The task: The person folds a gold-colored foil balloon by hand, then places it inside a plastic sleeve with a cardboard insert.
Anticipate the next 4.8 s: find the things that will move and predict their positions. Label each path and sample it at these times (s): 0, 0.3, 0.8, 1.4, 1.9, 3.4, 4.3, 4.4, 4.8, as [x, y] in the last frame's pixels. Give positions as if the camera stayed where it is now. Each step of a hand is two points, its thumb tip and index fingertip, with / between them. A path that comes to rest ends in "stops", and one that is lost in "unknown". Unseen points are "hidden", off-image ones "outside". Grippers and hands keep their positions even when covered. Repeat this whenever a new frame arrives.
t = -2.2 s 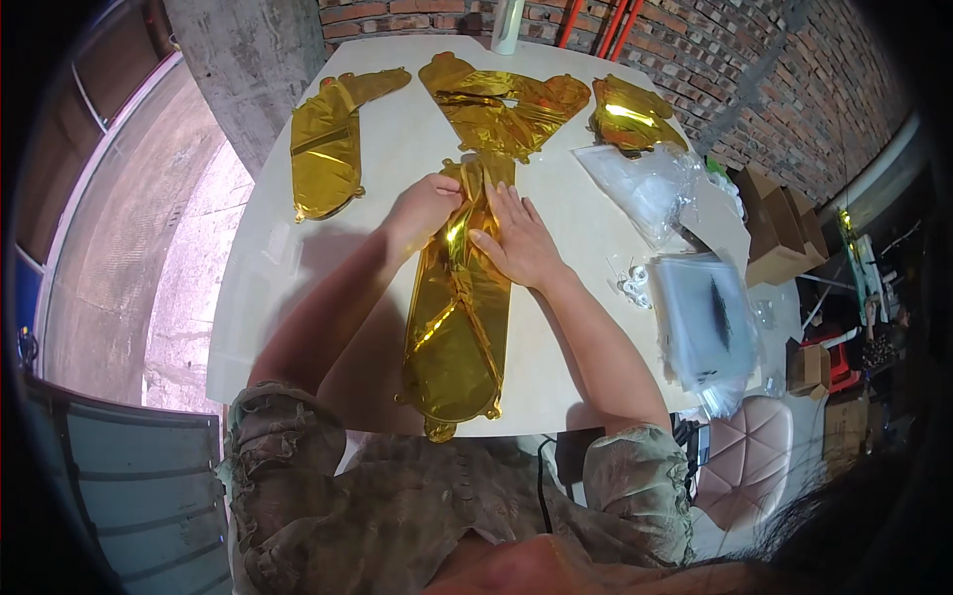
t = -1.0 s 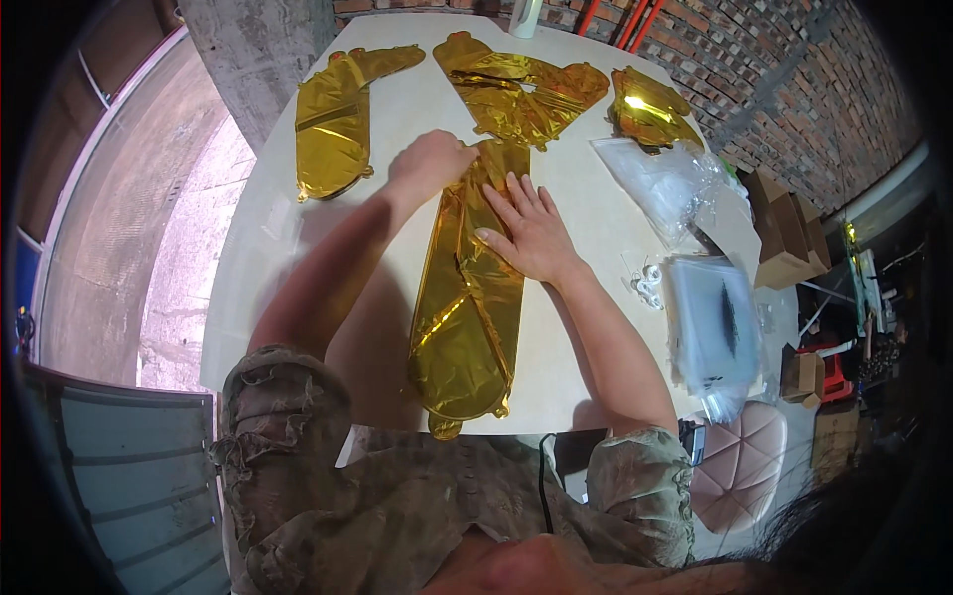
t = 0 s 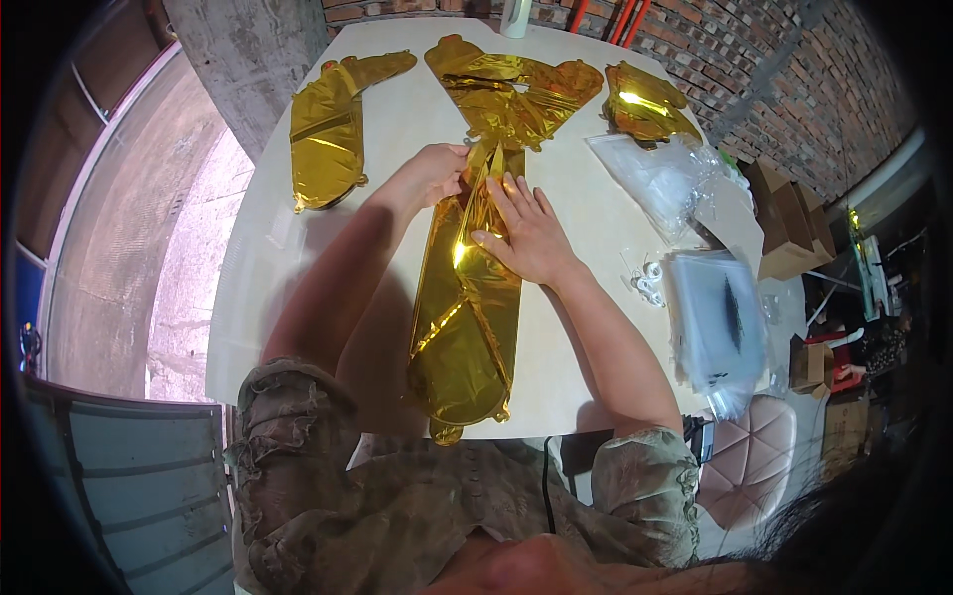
gold foil balloon: [469, 295] [471, 294] [465, 299] [476, 302] [480, 306] [476, 302] [492, 257] [497, 234] [497, 198]
left hand: [472, 156]/[478, 157] [479, 163]/[480, 163] [478, 166]/[472, 172] [488, 188]/[503, 166] [490, 190]/[505, 171] [508, 209]/[528, 198] [505, 210]/[526, 197] [507, 206]/[527, 191] [498, 152]/[519, 157]
right hand: [478, 236]/[497, 179] [480, 234]/[498, 177] [476, 234]/[491, 179] [481, 240]/[485, 194] [492, 251]/[486, 207] [515, 349]/[493, 304] [500, 296]/[464, 266] [509, 264]/[475, 248] [529, 190]/[496, 204]

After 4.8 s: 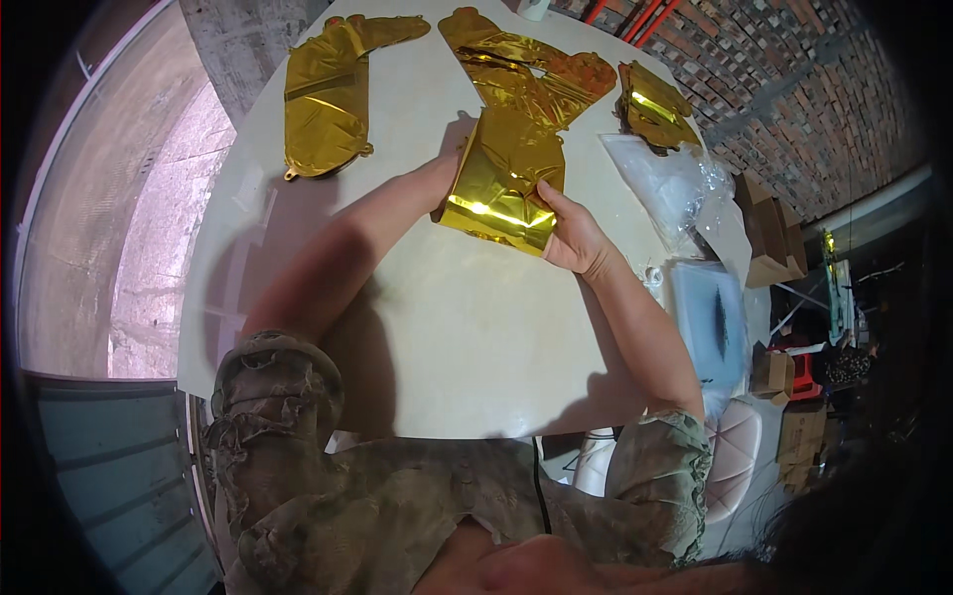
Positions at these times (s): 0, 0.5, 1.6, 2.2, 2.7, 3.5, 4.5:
gold foil balloon: [505, 184] [507, 185] [496, 201] [498, 198] [493, 191] [495, 199] [487, 198]
left hand: [513, 137]/[531, 145] [462, 180]/[456, 204] [457, 230]/[443, 206] [496, 290]/[509, 239] unknown
right hand: [541, 181]/[502, 190] [541, 180]/[500, 184] [527, 260]/[554, 221] [529, 256]/[551, 222] [515, 226]/[529, 186] [553, 213]/[549, 207] [518, 240]/[516, 202]

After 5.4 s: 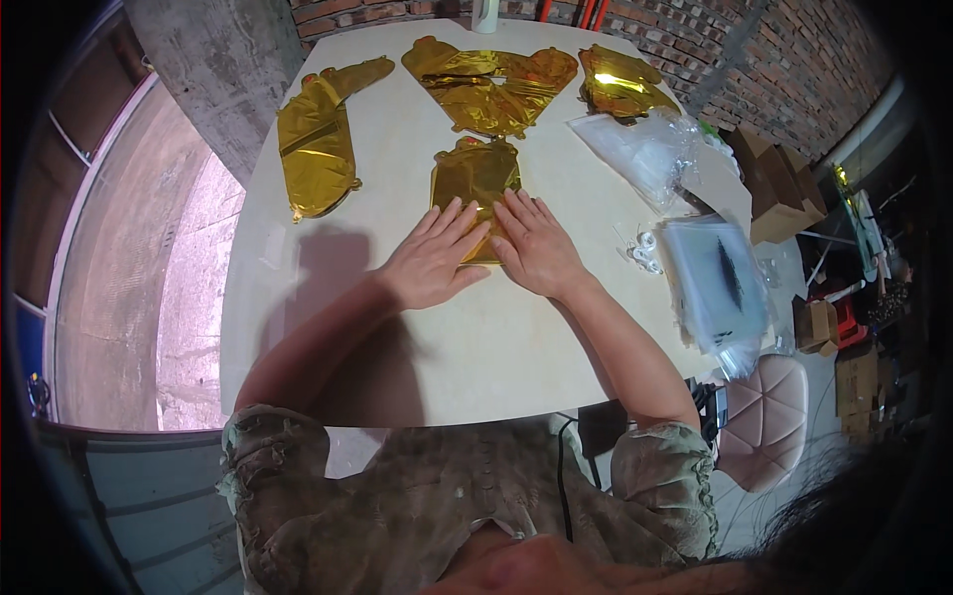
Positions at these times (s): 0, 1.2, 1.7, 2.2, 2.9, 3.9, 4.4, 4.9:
gold foil balloon: [475, 199] [481, 206] [482, 201] [486, 194] [504, 326] [495, 352] stops
right hand: [496, 241]/[502, 203] [523, 149]/[519, 152] [499, 190]/[509, 197] [505, 194]/[508, 193] [557, 315]/[538, 297] [563, 378]/[534, 368] [555, 379]/[538, 367] [557, 374]/[541, 363]

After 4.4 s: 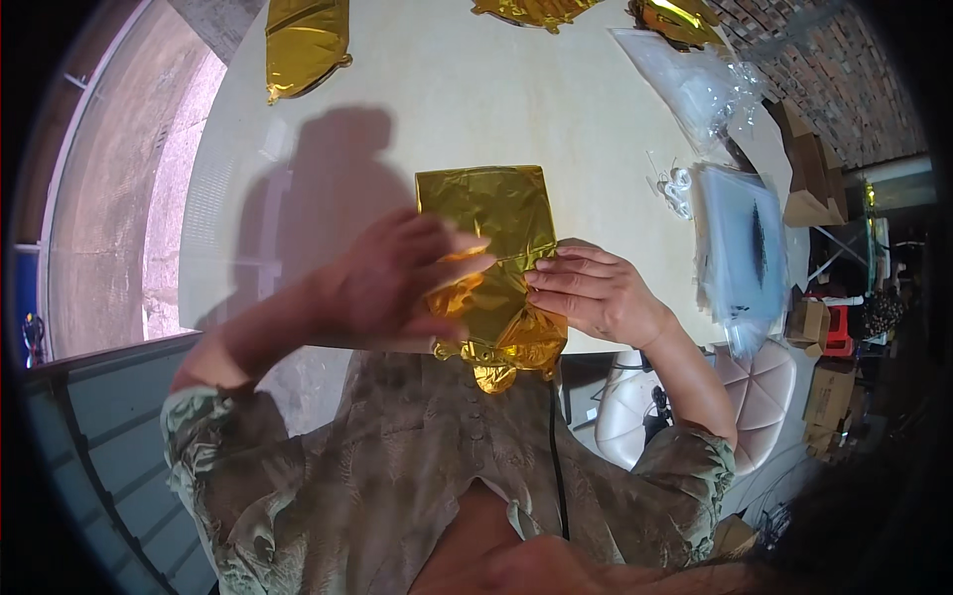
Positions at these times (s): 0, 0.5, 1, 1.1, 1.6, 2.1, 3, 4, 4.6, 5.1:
gold foil balloon: [488, 265] [488, 267] [488, 257] [488, 241] [487, 238] [492, 237] [490, 232] [502, 238] [493, 269] [495, 267]
left hand: [456, 328]/[488, 259] [453, 342]/[459, 301] [443, 318]/[450, 301] [441, 314]/[444, 295] [493, 365]/[518, 311] [500, 362]/[521, 289] [488, 340]/[521, 284] [493, 311]/[520, 217] [432, 336]/[456, 311] [435, 330]/[457, 303]
right hand: [550, 313]/[534, 297] [553, 308]/[538, 293] [561, 298]/[550, 285] [554, 288]/[547, 275] [548, 273]/[549, 261] [547, 272]/[554, 267] [527, 292]/[513, 232] [543, 287]/[545, 258] [553, 338]/[535, 313] [558, 321]/[540, 306]

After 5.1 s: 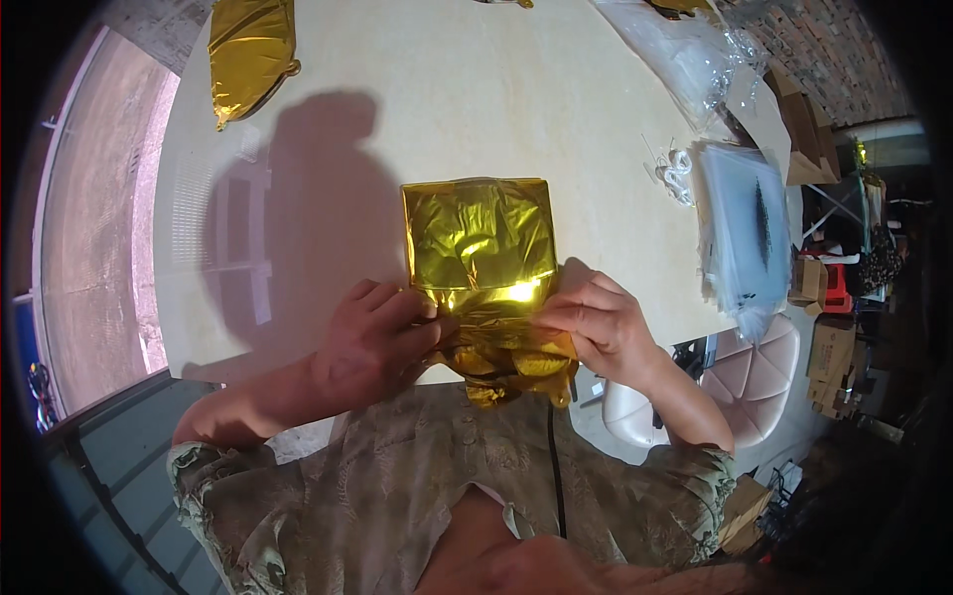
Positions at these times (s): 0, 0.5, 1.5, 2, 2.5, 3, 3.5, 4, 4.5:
gold foil balloon: [485, 280] [481, 250] [480, 246] [475, 242] [487, 245] [480, 248] [474, 244] [474, 243] [485, 244]
left hand: [429, 353]/[449, 324] [436, 305]/[428, 293] [488, 384]/[516, 291] [486, 383]/[518, 298] [495, 387]/[533, 301] [491, 382]/[522, 298] [489, 379]/[517, 296] [494, 378]/[525, 299] [497, 379]/[529, 297]
right hand: [559, 330]/[539, 318] [539, 298]/[551, 296] [548, 279]/[561, 277] [535, 291]/[542, 248] [525, 329]/[536, 241] [551, 369]/[545, 314] [537, 313]/[522, 249] [494, 283]/[445, 220] [517, 199]/[515, 146]

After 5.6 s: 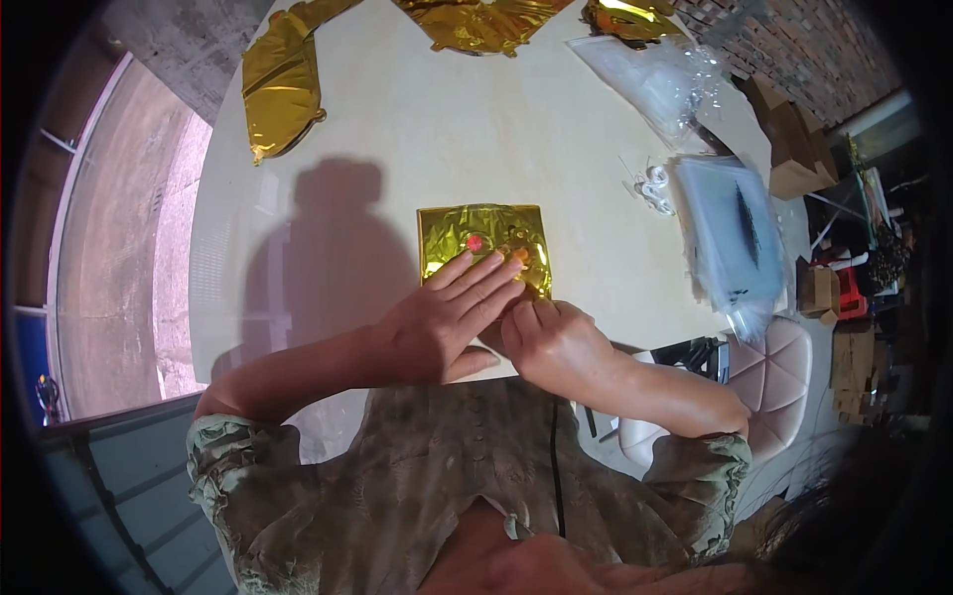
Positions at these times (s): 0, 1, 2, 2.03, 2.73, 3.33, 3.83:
gold foil balloon: [484, 260] [432, 211] [430, 220] [435, 221] [490, 268] [452, 297] [452, 315]
white cardboard insert: hidden hidden [724, 109] [729, 108] [556, 239] [527, 288] [527, 306]
left hand: [490, 364]/[514, 288] [380, 207]/[380, 213] [381, 220]/[385, 221] [384, 221]/[387, 222] [429, 246]/[447, 247] [423, 272]/[410, 277] [426, 291]/[413, 293]
right hand: [531, 342]/[531, 329] [718, 262]/[731, 239] [716, 122]/[715, 118] [723, 120]/[723, 117] [531, 332]/[527, 318] [544, 223]/[537, 225] [530, 254]/[526, 240]

